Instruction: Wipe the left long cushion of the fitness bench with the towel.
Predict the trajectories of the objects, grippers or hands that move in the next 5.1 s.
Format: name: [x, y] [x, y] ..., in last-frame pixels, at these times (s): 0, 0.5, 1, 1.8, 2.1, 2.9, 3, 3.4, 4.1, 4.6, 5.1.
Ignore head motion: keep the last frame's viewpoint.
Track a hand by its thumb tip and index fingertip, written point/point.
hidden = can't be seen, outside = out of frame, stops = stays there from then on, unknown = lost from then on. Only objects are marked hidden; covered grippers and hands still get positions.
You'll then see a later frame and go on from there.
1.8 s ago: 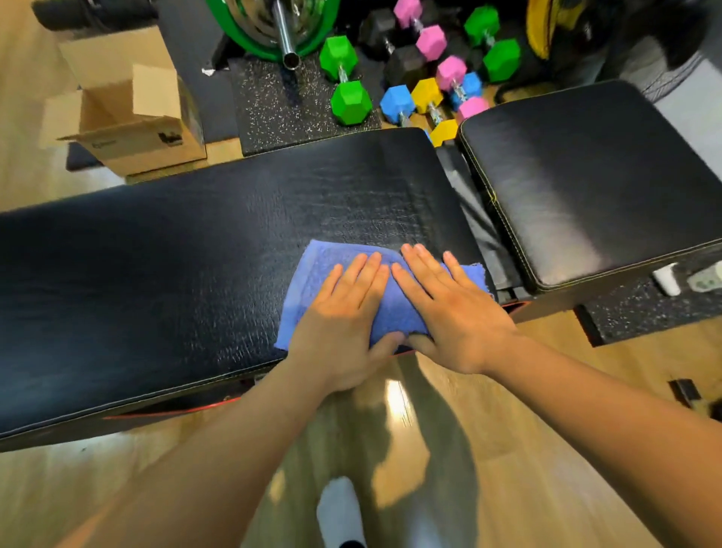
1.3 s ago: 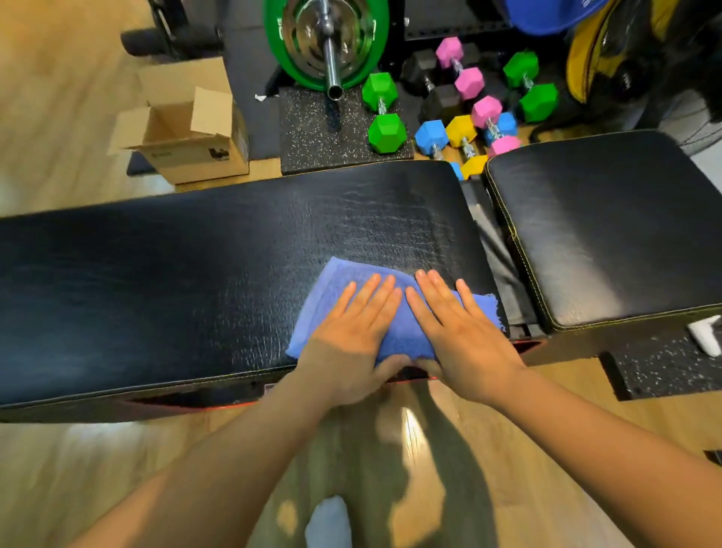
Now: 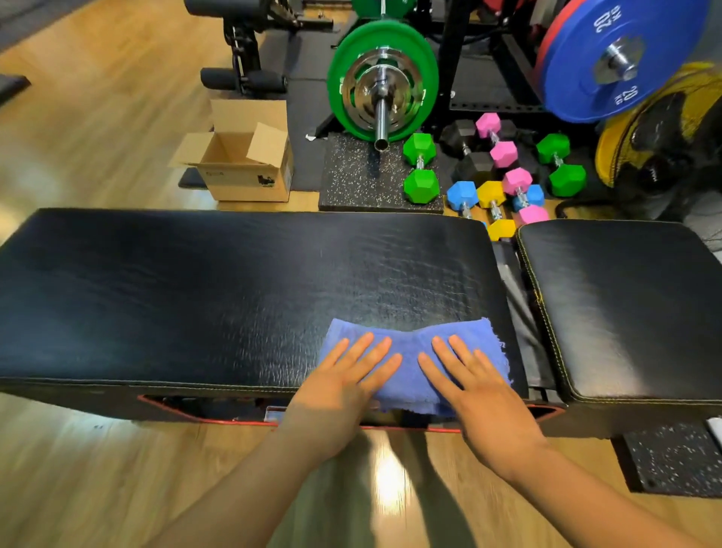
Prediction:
blue towel: [411, 366] [315, 356] [420, 352] [447, 290] [449, 312] [401, 305] [400, 278] [424, 314] [458, 268] [476, 369] [305, 360]
left hand: [368, 400]/[388, 362] [243, 384]/[282, 350] [411, 371]/[399, 332] [445, 305]/[432, 273] [446, 334]/[435, 297] [391, 321]/[381, 281] [393, 293]/[381, 261] [419, 328]/[403, 297] [464, 279]/[441, 252] [476, 405]/[467, 355] [254, 377]/[280, 346]
right hand: [483, 423]/[430, 363] [343, 391]/[330, 354] [427, 393]/[435, 339] [459, 301]/[462, 275] [467, 318]/[469, 294] [408, 315]/[415, 287] [405, 298]/[412, 267] [441, 340]/[436, 302] [461, 280]/[475, 251] [496, 405]/[495, 360] [335, 400]/[311, 351]

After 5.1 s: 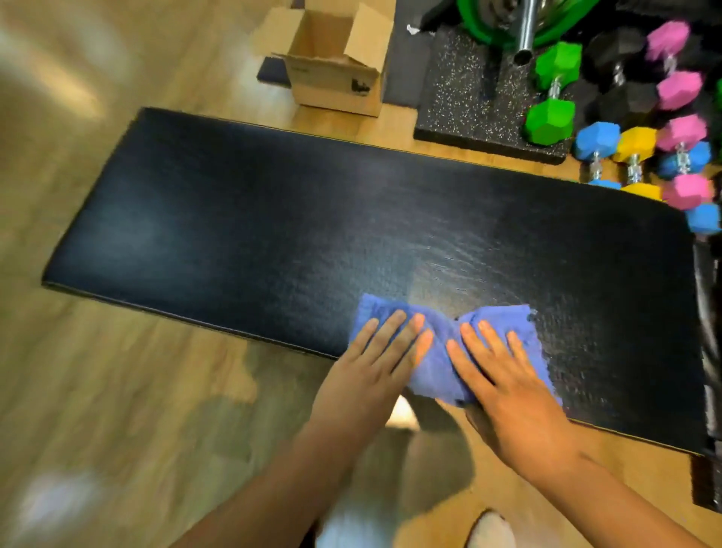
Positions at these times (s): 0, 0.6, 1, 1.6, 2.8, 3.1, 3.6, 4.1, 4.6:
blue towel: [446, 353] [152, 277] [94, 237] [139, 148] [261, 156] [358, 171] [624, 221] [636, 312] [477, 332]
left hand: [393, 362]/[418, 330] [134, 303]/[129, 255] [91, 283]/[65, 223] [138, 172]/[114, 140] [249, 182]/[251, 143] [355, 194]/[350, 152] [630, 240]/[617, 198] [629, 354]/[630, 306] [448, 361]/[476, 295]
right hand: [471, 400]/[450, 341] [159, 315]/[171, 264] [76, 261]/[78, 203] [117, 158]/[119, 125] [267, 171]/[270, 135] [368, 188]/[368, 152] [632, 241]/[641, 201] [678, 342]/[647, 298] [490, 362]/[494, 319]

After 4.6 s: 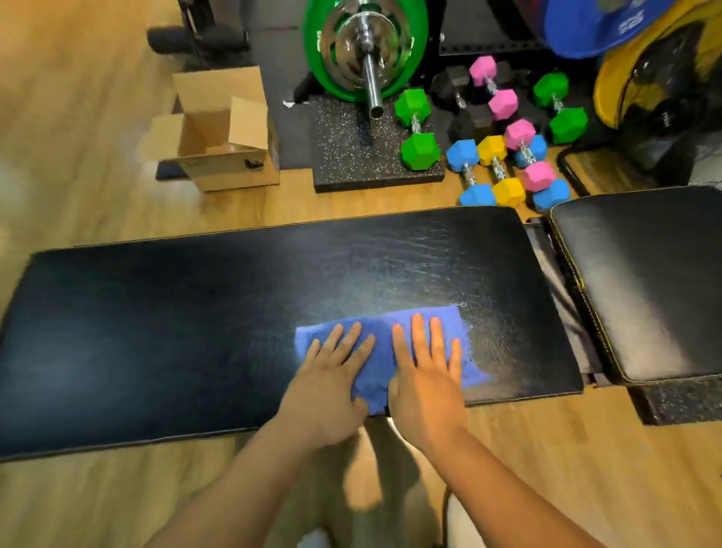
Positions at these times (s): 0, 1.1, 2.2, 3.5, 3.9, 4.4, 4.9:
blue towel: [384, 359] [72, 345] [63, 308] [0, 376] [101, 368] [229, 353] [349, 336]
left hand: [363, 395]/[372, 329] [44, 363]/[68, 322] [36, 295]/[87, 277] outside/[24, 364] [80, 361]/[133, 348] [207, 350]/[267, 333] [341, 334]/[380, 311]
right hand: [401, 382]/[400, 341] [77, 349]/[92, 309] [63, 313]/[104, 297] outside/[31, 396] [94, 376]/[140, 384] [223, 362]/[276, 364] [349, 341]/[391, 338]

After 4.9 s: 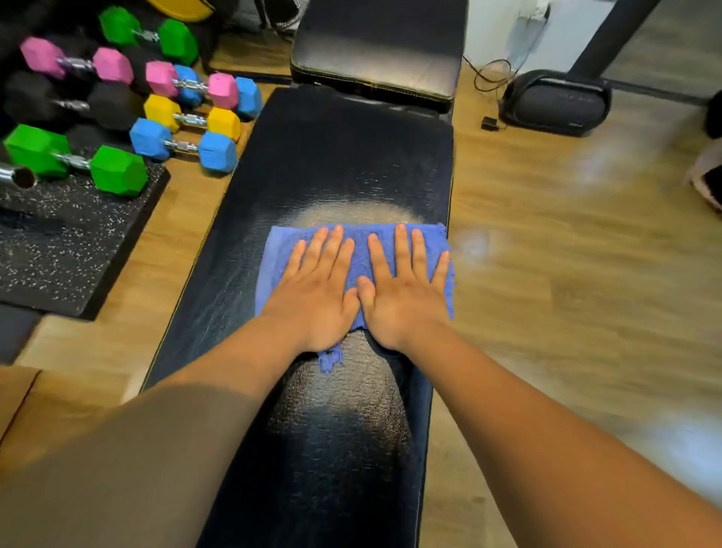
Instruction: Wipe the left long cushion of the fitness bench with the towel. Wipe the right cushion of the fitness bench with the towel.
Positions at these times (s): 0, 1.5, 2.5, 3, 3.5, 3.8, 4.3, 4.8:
blue towel: [358, 277] [234, 404] [308, 169] [329, 111] [393, 209] [380, 159] [376, 28] [319, 21]
left hand: [354, 282]/[345, 234] [229, 405]/[216, 339] [304, 173]/[290, 135] [331, 105]/[317, 91] [390, 223]/[374, 185] [382, 167]/[363, 137] [384, 34]/[352, 26] [325, 39]/[307, 38]
right hand: [364, 276]/[376, 235] [238, 428]/[264, 349] [316, 175]/[321, 139] [341, 107]/[343, 90] [405, 222]/[412, 195] [396, 162]/[393, 144] [389, 23]/[372, 26] [305, 44]/[292, 41]

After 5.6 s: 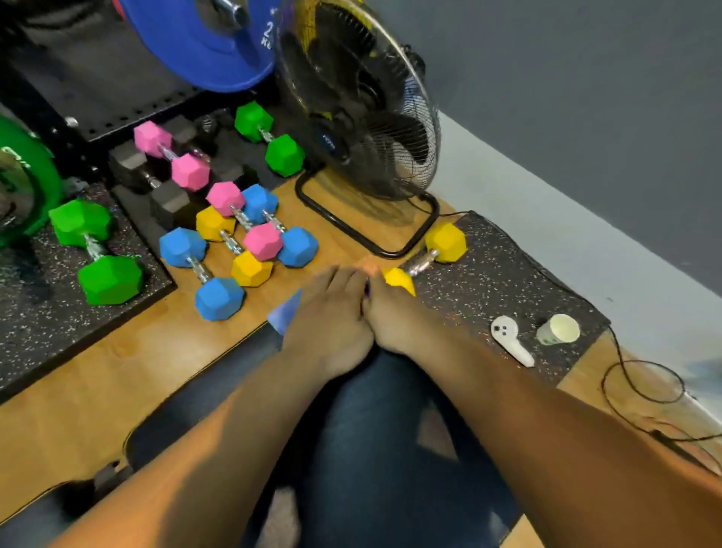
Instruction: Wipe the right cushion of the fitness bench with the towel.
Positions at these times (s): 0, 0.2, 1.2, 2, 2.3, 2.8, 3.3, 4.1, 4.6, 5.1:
blue towel: [316, 307] [352, 330] outside [307, 328] [258, 356] outside hidden hidden hidden hidden
left hand: [358, 311]/[369, 279] [404, 346]/[415, 289] outside [319, 325]/[305, 298] [266, 366]/[250, 353] outside unknown
right hand: [359, 291]/[363, 273] [395, 323]/[392, 305] outside [322, 310]/[307, 282] [265, 357]/[254, 327] outside unknown

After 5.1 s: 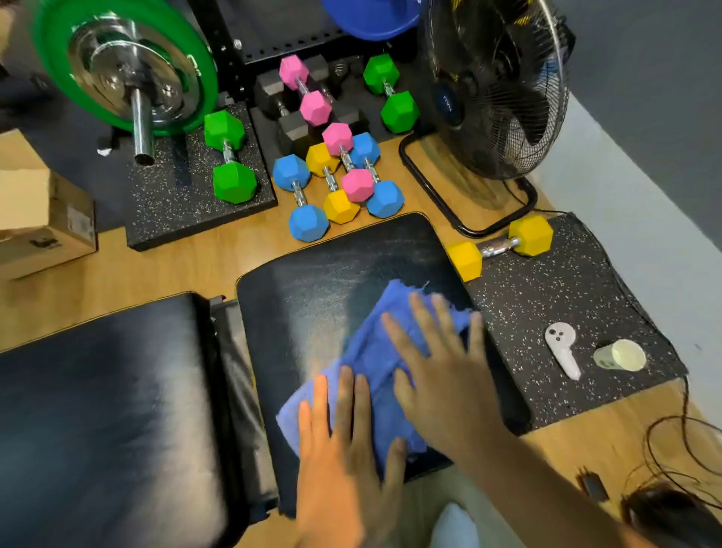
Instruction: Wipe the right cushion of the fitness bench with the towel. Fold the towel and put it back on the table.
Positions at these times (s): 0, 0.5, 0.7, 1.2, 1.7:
blue towel: hidden [350, 437] [342, 472] [389, 473] [637, 468]

